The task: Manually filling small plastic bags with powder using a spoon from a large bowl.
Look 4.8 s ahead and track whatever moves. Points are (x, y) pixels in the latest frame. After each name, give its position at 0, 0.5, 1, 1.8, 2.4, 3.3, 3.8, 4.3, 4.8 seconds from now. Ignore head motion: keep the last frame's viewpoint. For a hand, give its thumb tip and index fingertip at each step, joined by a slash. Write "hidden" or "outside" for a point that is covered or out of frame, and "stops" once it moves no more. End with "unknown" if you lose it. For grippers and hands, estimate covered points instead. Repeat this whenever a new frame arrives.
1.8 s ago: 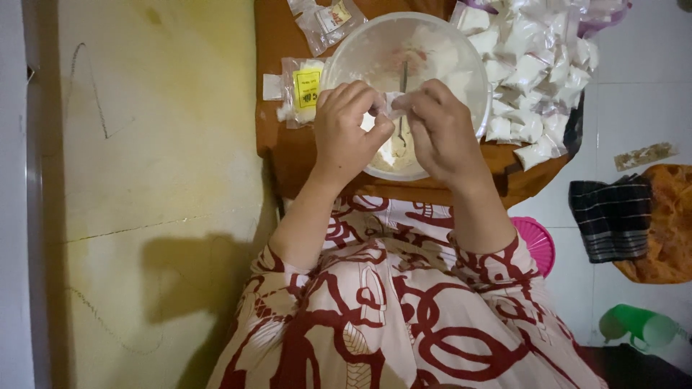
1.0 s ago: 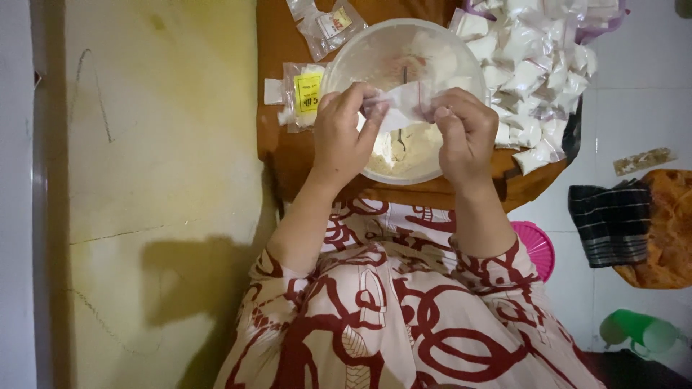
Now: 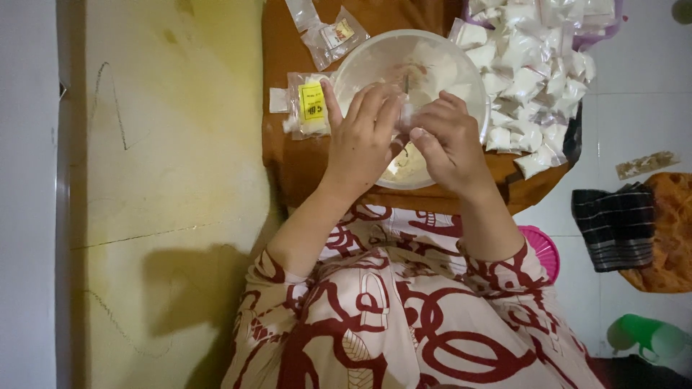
small clear plastic bag: (404, 112) (401, 115) (395, 119) (387, 103) (374, 97) (395, 101) stops
long metal spoon: (407, 117) (407, 117) (407, 117) (407, 117) (409, 107) (410, 104) (454, 93) (438, 116) (463, 96)
left hand: (406, 124)/(401, 97) (418, 141)/(403, 96) (419, 133)/(394, 100) (408, 117)/(386, 90) (400, 106)/(375, 82) (420, 112)/(396, 85) (416, 109)/(390, 86) (417, 113)/(394, 88) (419, 112)/(396, 88)
right hand: (414, 128)/(405, 136) (409, 135)/(400, 138) (412, 133)/(404, 124) (410, 122)/(403, 110) (432, 91)/(419, 69) (412, 73)/(407, 74) (464, 82)/(468, 93) (447, 97)/(444, 106) (498, 80)/(502, 65)

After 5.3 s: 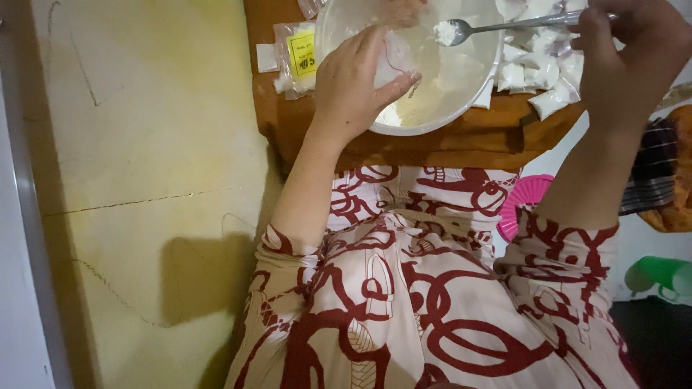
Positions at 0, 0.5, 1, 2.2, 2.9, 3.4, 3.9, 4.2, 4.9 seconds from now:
long metal spoon: (519, 24) (522, 21) (486, 44) (485, 34) (425, 51) (424, 53) (423, 42) (437, 31) (515, 25)
left hand: (414, 74)/(387, 31) (417, 76)/(389, 34) (416, 76)/(387, 50) (417, 70)/(394, 33) (417, 78)/(387, 51) (418, 72)/(385, 52) (416, 72)/(382, 49) (415, 74)/(385, 48) (413, 79)/(381, 57)
right hand: (590, 10)/(588, 2) (618, 10)/(628, 6) (574, 29)/(585, 31) (519, 23)/(524, 6) (456, 34)/(455, 47) (441, 39)/(440, 35) (440, 33)/(435, 26) (474, 14)/(473, 5) (606, 23)/(617, 16)

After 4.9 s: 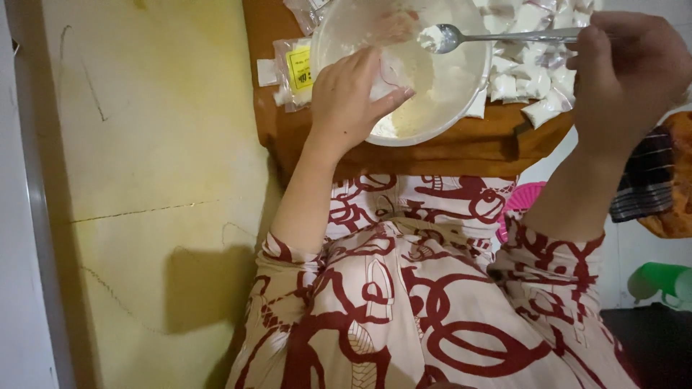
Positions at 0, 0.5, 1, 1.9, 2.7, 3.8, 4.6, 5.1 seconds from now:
long metal spoon: (504, 37) (507, 38) (506, 39) (472, 73) (419, 66) (411, 79) (501, 36) (501, 36)
right hand: (589, 33)/(599, 26) (572, 32)/(578, 31) (598, 34)/(605, 28) (548, 82)/(542, 109) (436, 60)/(433, 61) (427, 70)/(421, 69) (573, 24)/(572, 17) (564, 19)/(567, 19)

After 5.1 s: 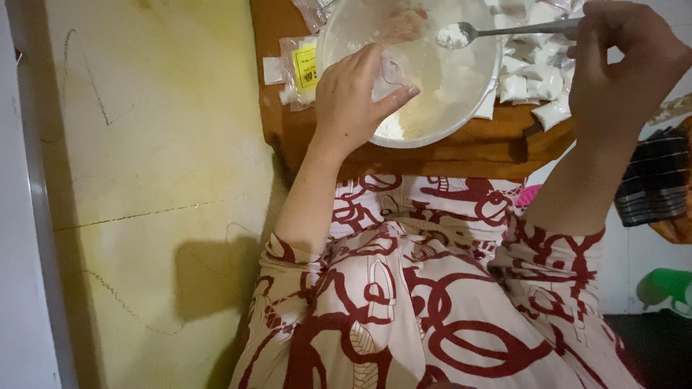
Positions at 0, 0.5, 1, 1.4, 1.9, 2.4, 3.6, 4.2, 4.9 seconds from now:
long metal spoon: (517, 29) (517, 31) (490, 50) (469, 71) (481, 69) (437, 51) (433, 79) (429, 63) (487, 26)
left hand: (412, 87)/(383, 66) (415, 88)/(384, 64) (418, 89)/(387, 66) (417, 87)/(389, 58) (420, 88)/(394, 53) (415, 82)/(384, 40) (426, 89)/(397, 67) (421, 82)/(391, 61) (417, 82)/(383, 59)
right hand: (585, 10)/(588, 10) (609, 23)/(622, 13) (586, 35)/(595, 23) (529, 59)/(531, 70) (559, 59)/(543, 76) (467, 40)/(461, 27) (455, 61)/(449, 67) (449, 43)/(443, 43) (554, 12)/outside

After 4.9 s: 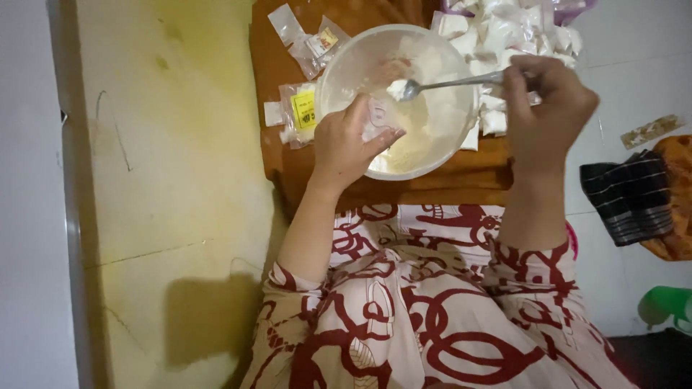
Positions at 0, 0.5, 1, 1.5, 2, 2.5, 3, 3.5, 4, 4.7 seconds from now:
long metal spoon: (456, 82) (485, 81) (490, 80) (490, 80) (493, 81) (453, 109) (469, 102) (401, 101) (407, 122) (400, 109)
right hand: (511, 70)/(513, 59) (554, 74)/(555, 70) (551, 71)/(551, 69) (553, 69)/(552, 69) (559, 72)/(565, 69) (513, 96)/(516, 104) (549, 104)/(552, 119) (415, 89)/(409, 89) (426, 107)/(420, 111) (413, 98)/(409, 98)

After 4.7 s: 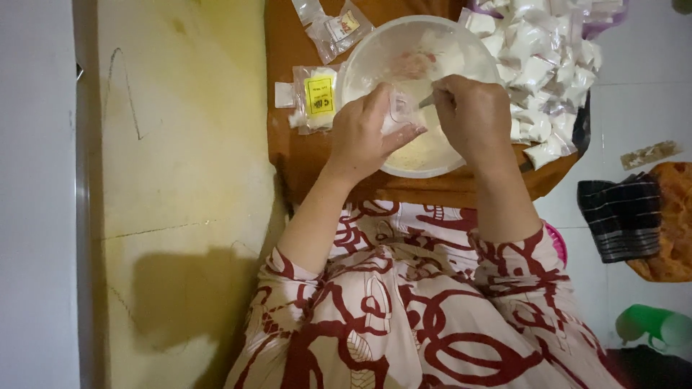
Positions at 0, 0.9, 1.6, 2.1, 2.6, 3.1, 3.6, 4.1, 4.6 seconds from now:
long metal spoon: (427, 102) (503, 80) (511, 82) (468, 119) (501, 97) (426, 105) (424, 109) (420, 80) (493, 64)
left hand: (423, 123)/(393, 103) (422, 122)/(392, 100) (421, 125)/(394, 96) (426, 125)/(395, 111) (422, 120)/(395, 87) (415, 125)/(389, 98) (424, 130)/(393, 103) (423, 123)/(392, 100) (419, 123)/(396, 89)
right hand: (442, 91)/(438, 91) (569, 76)/(570, 72) (601, 77)/(605, 73) (516, 105)/(525, 120) (584, 111)/(580, 126) (448, 93)/(445, 89) (439, 110)/(431, 102) (456, 79)/(458, 70) (564, 75)/(568, 70)

